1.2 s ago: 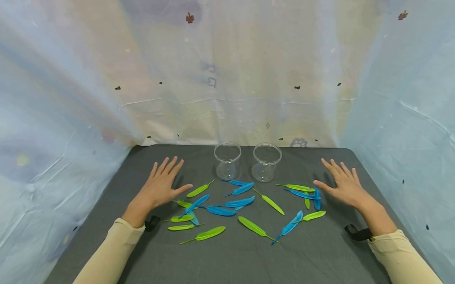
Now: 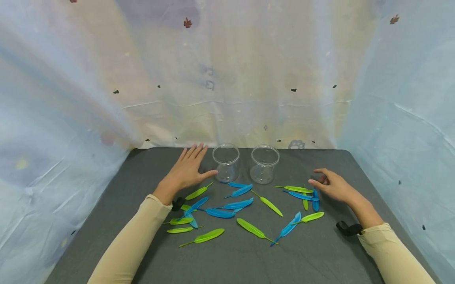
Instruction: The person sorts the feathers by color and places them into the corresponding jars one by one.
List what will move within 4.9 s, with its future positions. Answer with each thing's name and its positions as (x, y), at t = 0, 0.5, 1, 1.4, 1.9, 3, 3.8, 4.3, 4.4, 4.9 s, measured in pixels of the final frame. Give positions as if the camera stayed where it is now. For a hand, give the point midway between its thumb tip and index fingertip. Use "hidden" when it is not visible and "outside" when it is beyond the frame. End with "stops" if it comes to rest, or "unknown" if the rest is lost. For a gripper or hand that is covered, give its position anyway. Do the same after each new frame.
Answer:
blue feather: (316, 201) (316, 201) (316, 201) (316, 201) (315, 201) (329, 198) (312, 175) (308, 164) (308, 162) (299, 153)
green feather: (297, 189) (297, 189) (297, 189) (297, 189) (297, 189) (297, 189) (294, 187) (289, 179) (289, 179) (283, 184)
left hand: (208, 159) (218, 154) unknown
right hand: (309, 177) (310, 181) (313, 185) (312, 187) (313, 188) (315, 182) (314, 161) (315, 150) (316, 148) (310, 139)

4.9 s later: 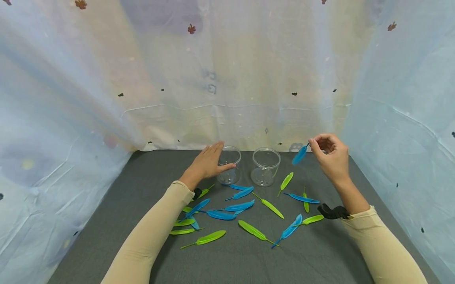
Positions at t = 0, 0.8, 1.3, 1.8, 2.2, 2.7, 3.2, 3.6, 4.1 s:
blue feather: (300, 155) (268, 146) (254, 146) (243, 149) (237, 153) (234, 156) (228, 174) stops
right hand: (310, 141) (284, 138) (268, 140) (255, 143) (248, 147) (243, 148) (245, 148) (252, 149) (264, 156)

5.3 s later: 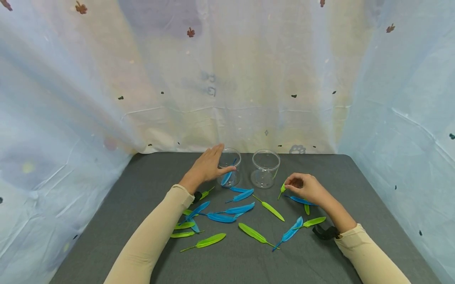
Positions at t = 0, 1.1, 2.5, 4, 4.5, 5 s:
blue feather: (301, 200) hidden (293, 199) (274, 186) (266, 179) (262, 168)
right hand: (284, 188) (286, 200) (279, 192) (274, 176) (272, 170) (270, 161)

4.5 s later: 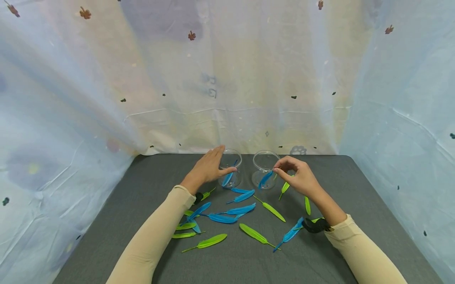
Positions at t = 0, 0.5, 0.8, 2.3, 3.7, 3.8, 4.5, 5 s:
blue feather: (266, 179) (262, 168) (260, 163) (240, 156) (234, 176) stops
right hand: (272, 171) (270, 162) (269, 156) (249, 150) (245, 152) (247, 153) (259, 173) (265, 194)

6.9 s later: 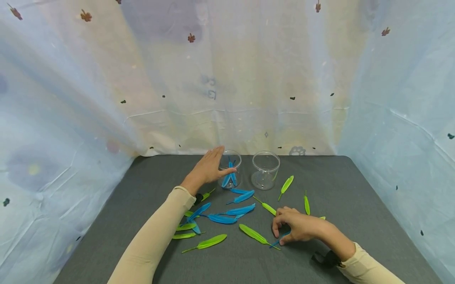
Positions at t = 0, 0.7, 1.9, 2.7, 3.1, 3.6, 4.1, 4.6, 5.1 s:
blue feather: (287, 234) (284, 229) (286, 220) (279, 214) (275, 211) (271, 187) (263, 173) (258, 156) (250, 154)
green feather: (321, 219) hidden (304, 230) (307, 228) stops
right hand: (276, 243) (272, 239) (257, 204) (260, 196) (264, 189) (268, 177) (269, 164) (272, 151) (264, 148)

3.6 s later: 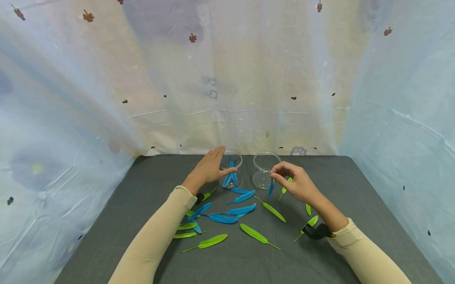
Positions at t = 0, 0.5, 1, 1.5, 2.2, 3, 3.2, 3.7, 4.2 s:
blue feather: (272, 187) (264, 173) (259, 156) (251, 153) (241, 157) (232, 164) (231, 175) stops
right hand: (269, 177) (270, 164) (273, 151) (265, 148) (252, 150) (242, 153) (242, 153) (247, 155) (250, 164)

